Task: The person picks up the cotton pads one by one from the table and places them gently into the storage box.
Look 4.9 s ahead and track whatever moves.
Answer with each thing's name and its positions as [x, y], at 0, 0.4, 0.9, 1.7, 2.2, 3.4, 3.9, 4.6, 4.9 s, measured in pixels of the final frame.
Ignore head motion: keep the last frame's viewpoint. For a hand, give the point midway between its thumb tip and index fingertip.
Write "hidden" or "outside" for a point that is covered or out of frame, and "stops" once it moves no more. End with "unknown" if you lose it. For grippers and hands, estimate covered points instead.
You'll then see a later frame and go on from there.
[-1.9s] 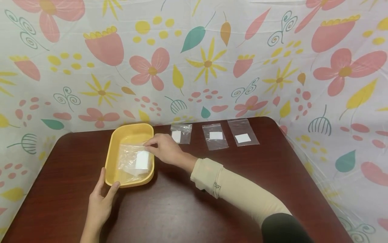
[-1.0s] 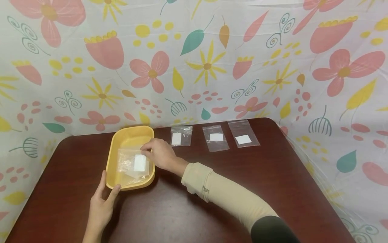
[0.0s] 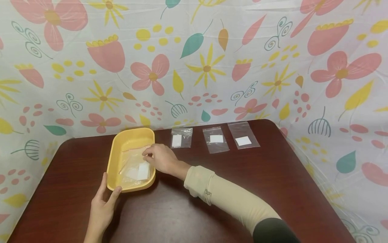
right hand: [149, 157] [157, 156] [192, 155] [234, 158] [242, 147] [250, 137] stops

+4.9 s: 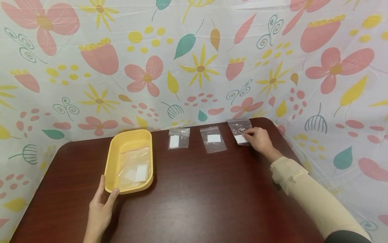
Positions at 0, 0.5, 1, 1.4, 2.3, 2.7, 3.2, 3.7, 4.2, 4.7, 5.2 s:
clear zip bag with white cotton pad: [241, 132] [239, 131] [224, 135] [205, 136] [146, 152] [132, 159] [130, 163] [132, 165] [132, 167] [132, 167] [135, 168]
right hand: [249, 134] [248, 133] [233, 136] [214, 138] [155, 156] [142, 162] [140, 164] [140, 165] [142, 170] [142, 170] [143, 167]

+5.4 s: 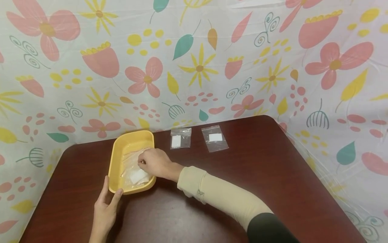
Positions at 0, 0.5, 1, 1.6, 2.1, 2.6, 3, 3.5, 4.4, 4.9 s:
right hand: [147, 165] [169, 160] [205, 152] [228, 151] [227, 149] [222, 141] [221, 139] [221, 140] [221, 139] [221, 136]

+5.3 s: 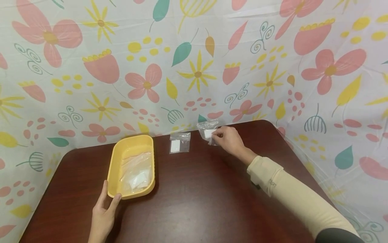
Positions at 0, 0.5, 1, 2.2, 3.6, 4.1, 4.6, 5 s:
clear zip bag with white cotton pad: [208, 132] [209, 133] [199, 136] [132, 157] [131, 168] [136, 169] stops
right hand: [218, 136] [219, 137] [208, 140] [145, 162] [141, 170] [140, 168] [150, 165] [171, 160]

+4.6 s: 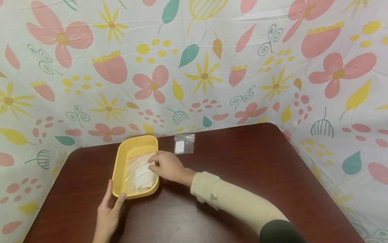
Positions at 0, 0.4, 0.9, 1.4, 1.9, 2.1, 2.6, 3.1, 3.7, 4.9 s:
right hand: [155, 165] [176, 160] [195, 157] [198, 152] [196, 146] [195, 145] [194, 146] [197, 148] [197, 151] [198, 151]

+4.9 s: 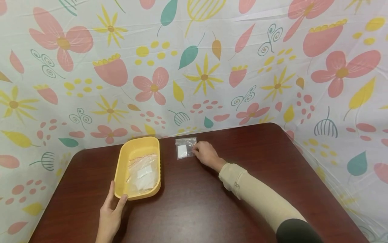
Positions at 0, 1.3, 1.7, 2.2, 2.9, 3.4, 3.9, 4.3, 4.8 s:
small clear zip bag with white cotton pad: [186, 148] [187, 147] [186, 146] [188, 152] [181, 152] [164, 153] [150, 161] [140, 166] [139, 169]
right hand: [199, 152] [199, 146] [199, 146] [201, 150] [194, 151] [176, 153] [159, 159] [148, 165] [147, 167]

